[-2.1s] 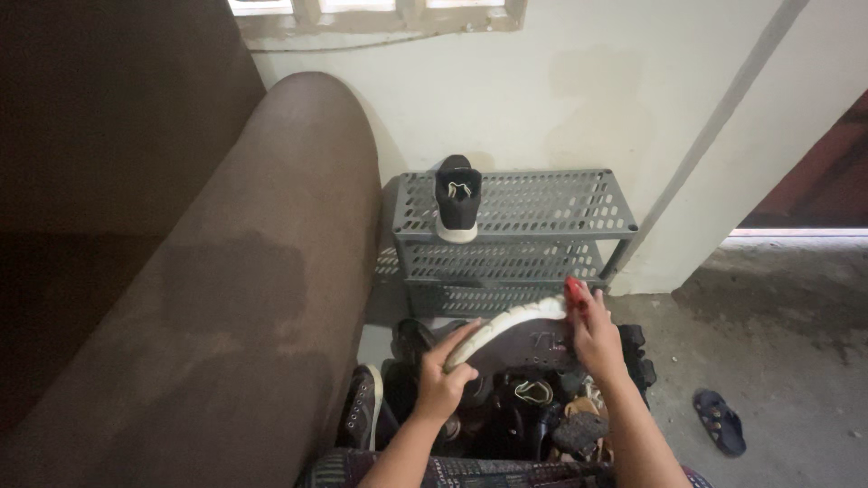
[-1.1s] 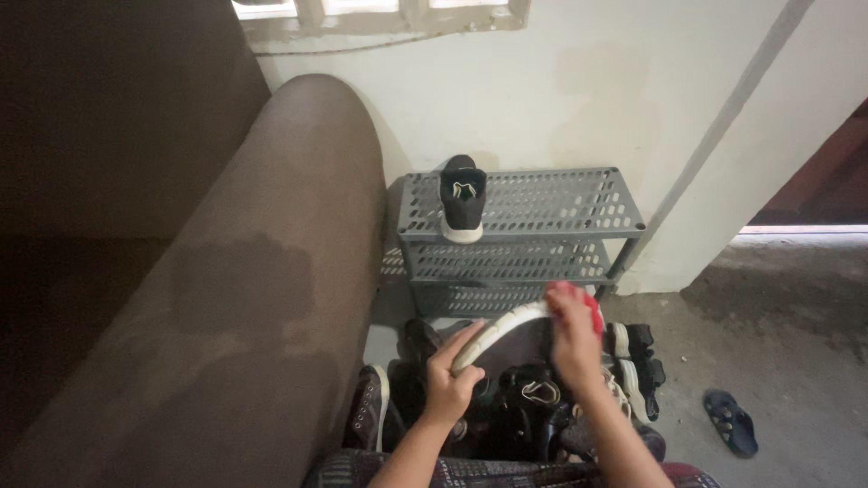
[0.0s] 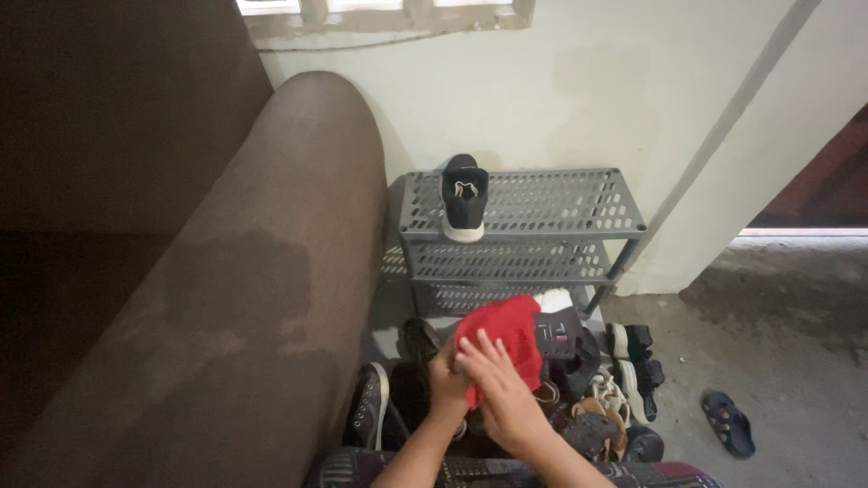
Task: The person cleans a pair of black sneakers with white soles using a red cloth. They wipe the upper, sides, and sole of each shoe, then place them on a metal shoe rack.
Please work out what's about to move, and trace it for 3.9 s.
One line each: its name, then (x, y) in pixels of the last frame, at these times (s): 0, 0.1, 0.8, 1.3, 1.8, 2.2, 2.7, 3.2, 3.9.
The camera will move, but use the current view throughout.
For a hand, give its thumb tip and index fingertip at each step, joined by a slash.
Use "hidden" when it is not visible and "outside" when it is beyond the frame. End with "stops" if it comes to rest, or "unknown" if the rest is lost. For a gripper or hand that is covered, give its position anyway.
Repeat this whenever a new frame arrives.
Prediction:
red cloth: (502, 339) (505, 334) (522, 336) (581, 298) (516, 334) (596, 300) (539, 329) (539, 330) (576, 319)
left hand: (471, 352)/(474, 327) (470, 352)/(474, 329) (478, 360)/(481, 331) (481, 377)/(488, 331) (475, 361)/(478, 328) (480, 382)/(492, 335) (479, 372)/(485, 333) (484, 370)/(490, 338) (478, 374)/(487, 331)
right hand: (487, 393)/(463, 357) (491, 383)/(468, 345) (504, 376)/(480, 341) (578, 312)/(581, 290) (496, 368)/(483, 335) (594, 309)/(600, 288) (522, 357)/(502, 319) (513, 363)/(503, 331) (550, 332)/(541, 302)

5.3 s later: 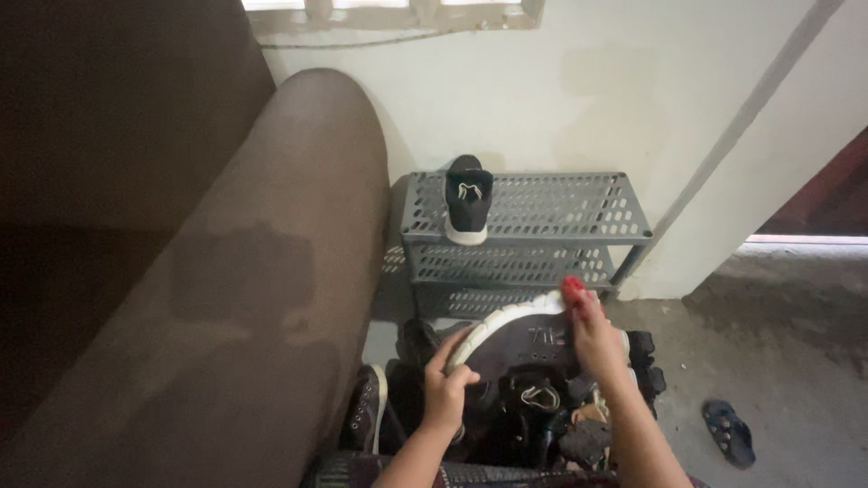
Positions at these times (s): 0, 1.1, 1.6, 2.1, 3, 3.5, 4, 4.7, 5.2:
black sneaker with white sole: (523, 339) (534, 345) (533, 347) (536, 331) (535, 320) (519, 303) (533, 318) (472, 289) (543, 333)
red cloth: (575, 294) (521, 330) (578, 302) (619, 311) (594, 308) (542, 328) (591, 303) (491, 344) (633, 296)
left hand: (470, 374)/(475, 330) (476, 364)/(478, 337) (480, 383)/(488, 340) (464, 357)/(475, 327) (486, 367)/(499, 337) (467, 353)/(492, 350) (479, 369)/(504, 343) (439, 339)/(465, 340) (482, 372)/(506, 347)
right hand: (576, 311)/(577, 290) (507, 372)/(488, 339) (579, 314)/(572, 295) (628, 302)/(609, 288) (577, 316)/(586, 296) (524, 361)/(532, 325) (566, 324)/(587, 288) (488, 373)/(487, 343) (606, 315)/(631, 282)

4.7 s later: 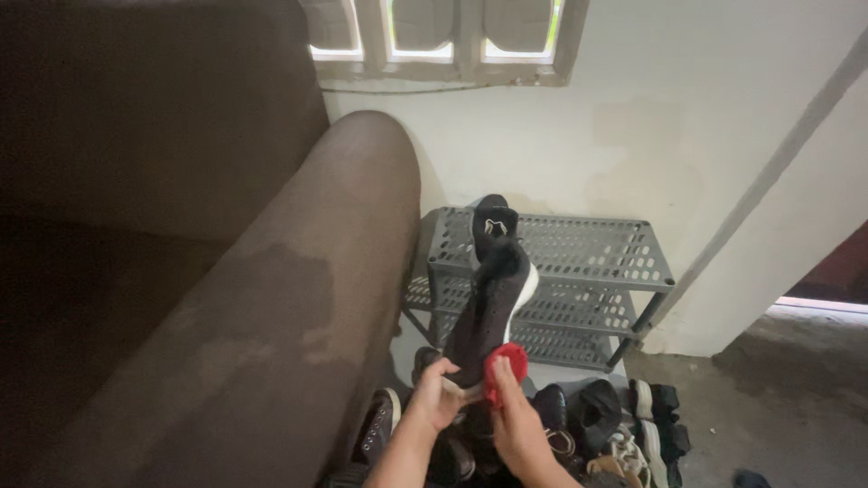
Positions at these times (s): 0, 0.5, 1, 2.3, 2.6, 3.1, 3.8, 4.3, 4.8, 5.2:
black sneaker with white sole: (491, 319) (558, 365) (523, 334) (553, 371) (503, 326) (563, 375) (547, 360) (525, 345) (554, 367) (549, 351)
red cloth: (506, 369) (647, 333) (547, 357) (624, 341) (521, 367) (652, 337) (595, 351) (547, 371) (619, 353) (632, 361)
left hand: (456, 364)/(481, 369) (495, 398)/(521, 377) (477, 379)/(504, 374) (500, 406)/(524, 398) (469, 379)/(488, 380) (503, 413)/(517, 406) (491, 401)/(499, 391) (481, 391)/(500, 389) (495, 402)/(500, 386) (474, 383)/(476, 346)
right hand: (502, 398)/(502, 366) (621, 351)/(645, 318) (532, 386)/(549, 350) (604, 361)/(619, 331) (513, 399)/(517, 366) (627, 352)/(648, 327) (578, 364)/(591, 338) (537, 389)/(546, 365) (602, 364)/(608, 346) (652, 340)/(637, 330)

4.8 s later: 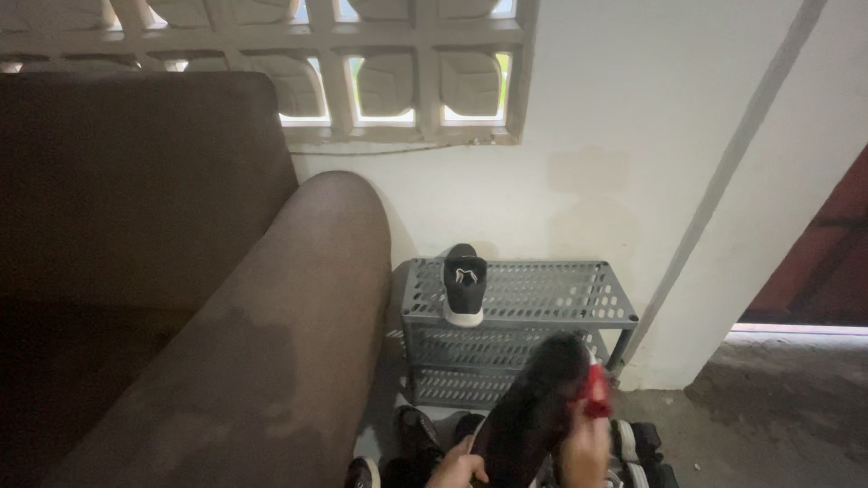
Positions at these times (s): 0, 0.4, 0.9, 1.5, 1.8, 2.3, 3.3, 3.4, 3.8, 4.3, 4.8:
black sneaker with white sole: (534, 413) (527, 397) (534, 438) (537, 425) (527, 427) (527, 425) (534, 433) (532, 434) (537, 425) (527, 435) (535, 432)
red cloth: (594, 393) (608, 400) (542, 394) (588, 370) (519, 403) (562, 372) (572, 378) (565, 387) (498, 423) (567, 394) (522, 421)
left hand: (479, 457)/(482, 440) (455, 439)/(454, 399) (463, 449)/(475, 415) stops
right hand: (580, 406)/(583, 386) (623, 377)/(608, 368) (523, 424)/(505, 397) (588, 382)/(594, 364) (495, 438)/(485, 408) (555, 396)/(555, 365) (573, 391)/(576, 367) (553, 400)/(551, 375) (489, 458)/(467, 422) (550, 411)/(541, 380) (504, 440)/(484, 402)

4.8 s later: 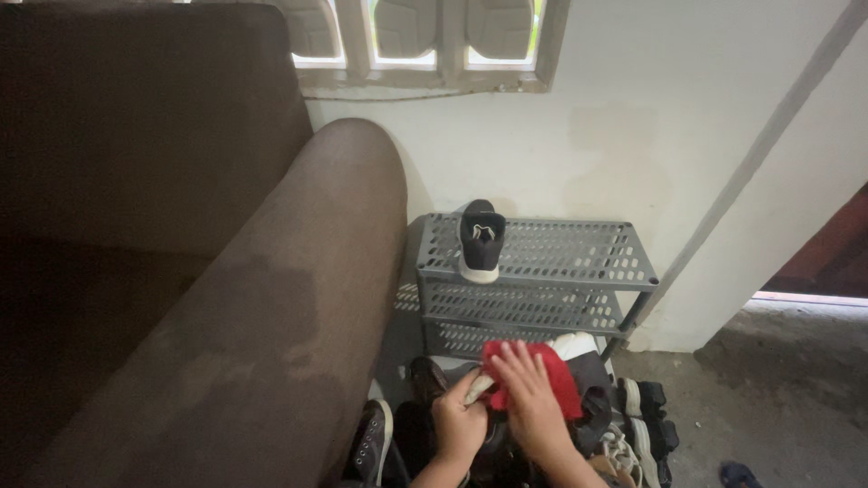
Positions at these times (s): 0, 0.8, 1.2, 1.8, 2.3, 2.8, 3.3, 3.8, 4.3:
red cloth: (533, 375) (522, 375) (522, 342) (486, 371) (576, 339) (504, 362) (469, 375) (547, 355) (538, 345)
left hand: (474, 397)/(482, 368) (482, 397)/(483, 373) (475, 401)/(481, 369) (476, 392)/(479, 373) (473, 399)/(478, 364) (472, 397)/(477, 368) (476, 396)/(477, 389) (474, 401)/(483, 370) (467, 401)/(473, 366)
right hand: (514, 393)/(497, 356) (510, 401)/(493, 364) (553, 369)/(541, 338) (503, 409)/(486, 376) (604, 351)/(604, 333) (529, 382)/(521, 357) (494, 410)/(476, 374) (557, 387)/(542, 345) (552, 394)/(549, 334)

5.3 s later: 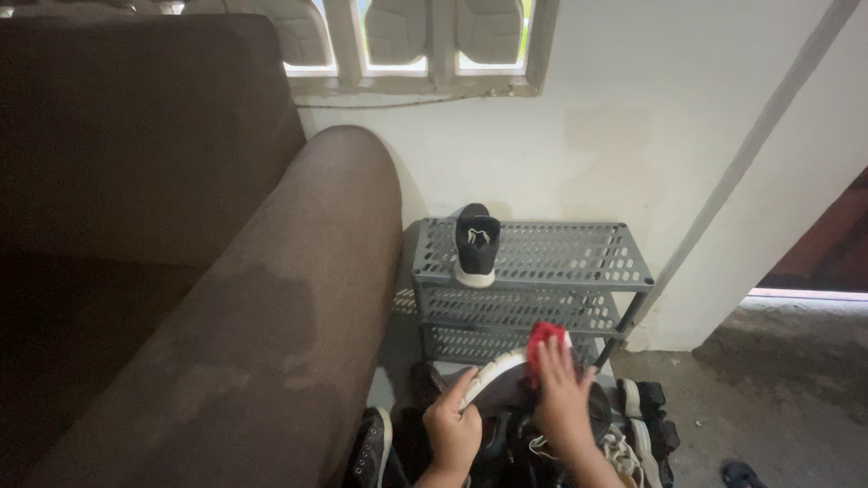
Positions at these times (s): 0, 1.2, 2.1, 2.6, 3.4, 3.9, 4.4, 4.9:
red cloth: (545, 346) (508, 359) (536, 349) (482, 367) (480, 362) (554, 348) (527, 353) (588, 360)
right hand: (549, 397)/(543, 340) (518, 399)/(512, 356) (559, 384)/(546, 336) (485, 417)/(475, 374) (482, 417)/(469, 377) (564, 392)/(544, 339) (537, 397)/(524, 347) (608, 372)/(593, 340)

